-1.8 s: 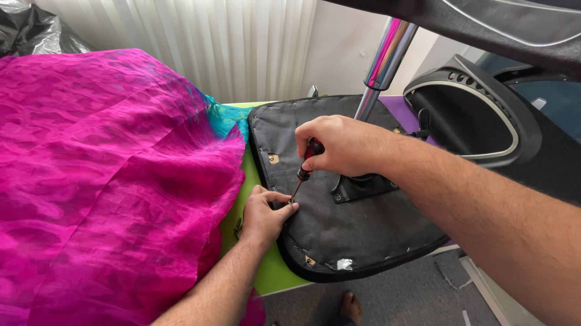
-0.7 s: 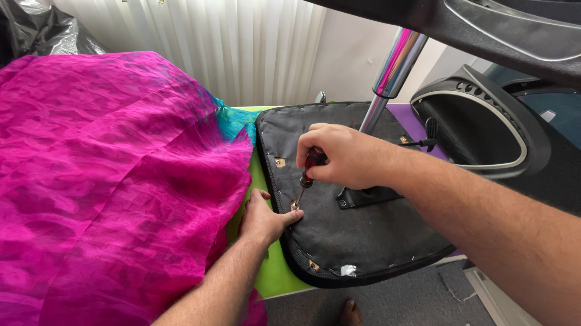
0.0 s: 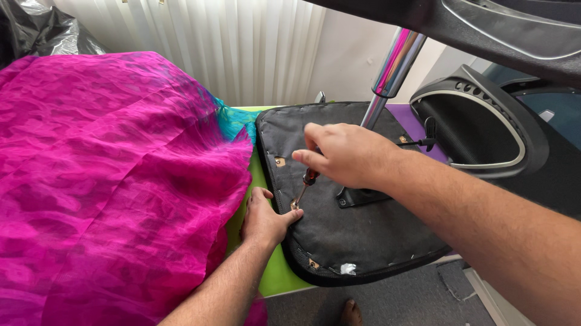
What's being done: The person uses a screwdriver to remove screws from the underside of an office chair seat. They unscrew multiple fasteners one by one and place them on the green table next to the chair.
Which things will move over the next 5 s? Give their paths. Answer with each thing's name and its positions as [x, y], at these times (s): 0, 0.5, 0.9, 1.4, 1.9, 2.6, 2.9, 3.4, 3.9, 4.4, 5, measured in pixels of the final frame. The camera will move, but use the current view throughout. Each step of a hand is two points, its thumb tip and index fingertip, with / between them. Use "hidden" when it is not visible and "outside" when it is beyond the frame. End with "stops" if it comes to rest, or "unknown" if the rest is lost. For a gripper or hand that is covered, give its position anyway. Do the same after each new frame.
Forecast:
left hand: [300, 215]/[266, 196] [301, 214]/[295, 200] [302, 210]/[292, 206] stops
right hand: [302, 159]/[320, 151] [299, 166]/[316, 154] [315, 164]/[316, 153] [310, 168]/[308, 152] [301, 161]/[305, 149] [304, 161]/[303, 143] [308, 158]/[308, 143] [312, 164]/[311, 148] [311, 163]/[309, 148] [313, 162]/[308, 137] [312, 162]/[310, 150]

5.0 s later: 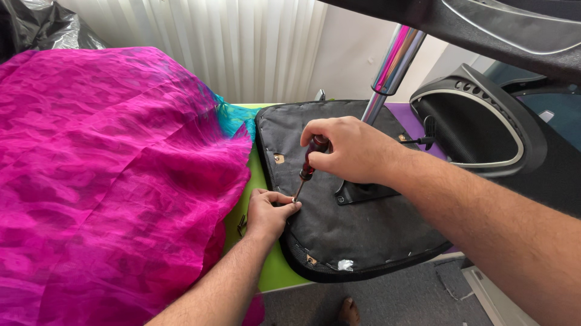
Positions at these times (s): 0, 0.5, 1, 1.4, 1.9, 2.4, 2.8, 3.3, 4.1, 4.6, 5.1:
right hand: [312, 158]/[310, 147] [308, 152]/[309, 145] [306, 153]/[319, 149] [306, 162]/[313, 155] [308, 152]/[321, 151] [318, 167]/[317, 154] [317, 167]/[323, 160] [316, 169]/[322, 160] [317, 168]/[309, 158] [317, 157]/[319, 147] [301, 141]/[312, 139]

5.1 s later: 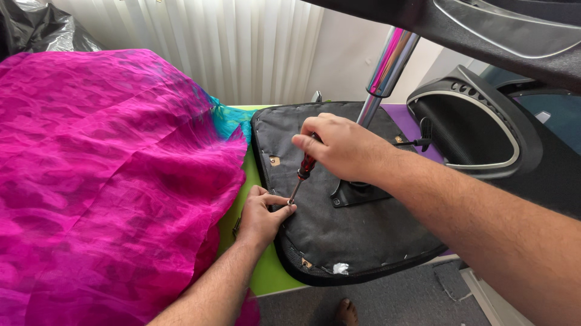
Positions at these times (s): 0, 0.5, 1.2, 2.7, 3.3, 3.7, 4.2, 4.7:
right hand: [295, 144]/[306, 141] [297, 147]/[304, 143] [306, 162]/[312, 151] [300, 153]/[317, 151] [300, 156]/[318, 152] [301, 152]/[319, 150] [305, 168]/[308, 151] [310, 169]/[309, 152]

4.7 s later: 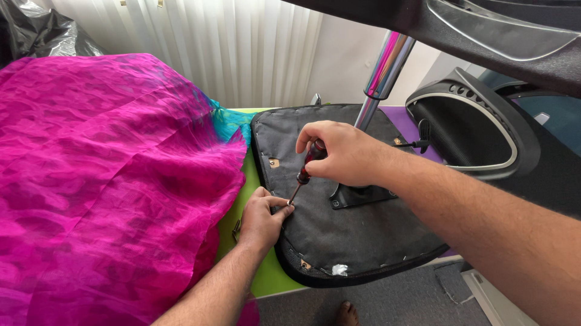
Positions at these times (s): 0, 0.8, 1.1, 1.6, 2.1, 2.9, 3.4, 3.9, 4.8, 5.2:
left hand: [292, 210]/[289, 204] [289, 211]/[287, 203] [292, 210]/[288, 206] [296, 218]/[286, 202] [296, 216]/[288, 200] [295, 215]/[287, 202] [294, 215]/[287, 202] [293, 214]/[282, 194] [295, 215]/[269, 185] [294, 216]/[268, 185]
right hand: [309, 170]/[309, 154] [308, 158]/[317, 157] [303, 164]/[308, 154] [308, 165]/[313, 155] [300, 165]/[304, 150] [292, 166]/[308, 150] [297, 167]/[305, 147] [292, 165]/[302, 141] [297, 167]/[306, 144] [309, 169]/[300, 154]

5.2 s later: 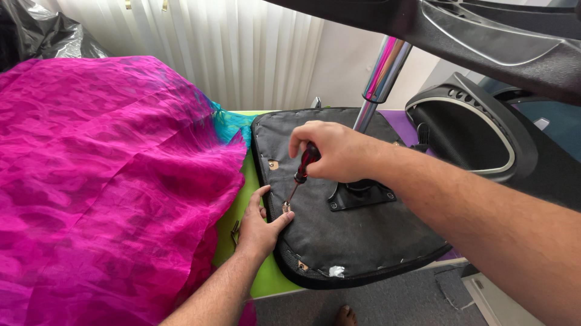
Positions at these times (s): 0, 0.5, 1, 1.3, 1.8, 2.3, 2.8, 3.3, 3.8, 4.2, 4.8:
red and black screwdriver: [301, 174] [290, 179] [303, 175] [318, 176] [314, 175] [311, 175] [320, 172] [293, 173] [294, 175] stops
left hand: [292, 218]/[267, 187] [292, 218]/[265, 189] [292, 218]/[265, 188] [292, 218]/[265, 188] [292, 218]/[266, 189] [292, 218]/[265, 190] [292, 217]/[265, 189] [290, 218]/[268, 196] [292, 219]/[268, 195] [291, 215]/[286, 202] [291, 211]/[286, 207]
right hand: [307, 172]/[298, 156] [285, 175]/[286, 165] [306, 168]/[310, 156] [327, 168]/[337, 160] [318, 167]/[323, 156] [315, 174]/[319, 163] [329, 168]/[329, 160] [283, 150]/[280, 144] [291, 171]/[299, 159] [299, 176]/[295, 170] [302, 177]/[299, 171]

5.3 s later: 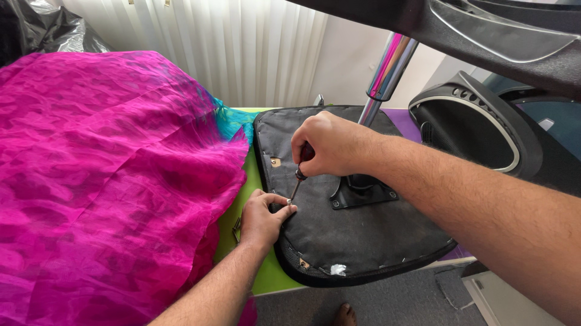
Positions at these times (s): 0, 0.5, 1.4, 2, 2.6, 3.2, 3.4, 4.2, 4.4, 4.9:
red and black screwdriver: [300, 173] [298, 173] [303, 174] [296, 173] [298, 171] [301, 170] [300, 170] [301, 169] [301, 165] [341, 187]
small metal screw: [290, 202] [289, 202] [289, 204] [289, 204] [290, 204] [289, 201] [290, 203] [285, 199] [278, 199] hidden
left hand: [294, 210]/[286, 205] [293, 211]/[287, 205] [294, 212]/[285, 207] [295, 212]/[285, 207] [297, 209]/[287, 207] [295, 209]/[291, 202] [295, 210]/[287, 207] [296, 204]/[282, 209] [288, 203]/[279, 207] [254, 217]/[252, 216]
right hand: [304, 170]/[303, 163] [302, 170]/[298, 163] [309, 170]/[307, 166] [294, 167]/[298, 152] [291, 164]/[298, 152] [290, 162]/[305, 151] [291, 162]/[303, 152] [298, 161]/[308, 152] [301, 155]/[306, 148] [357, 175]/[355, 179]

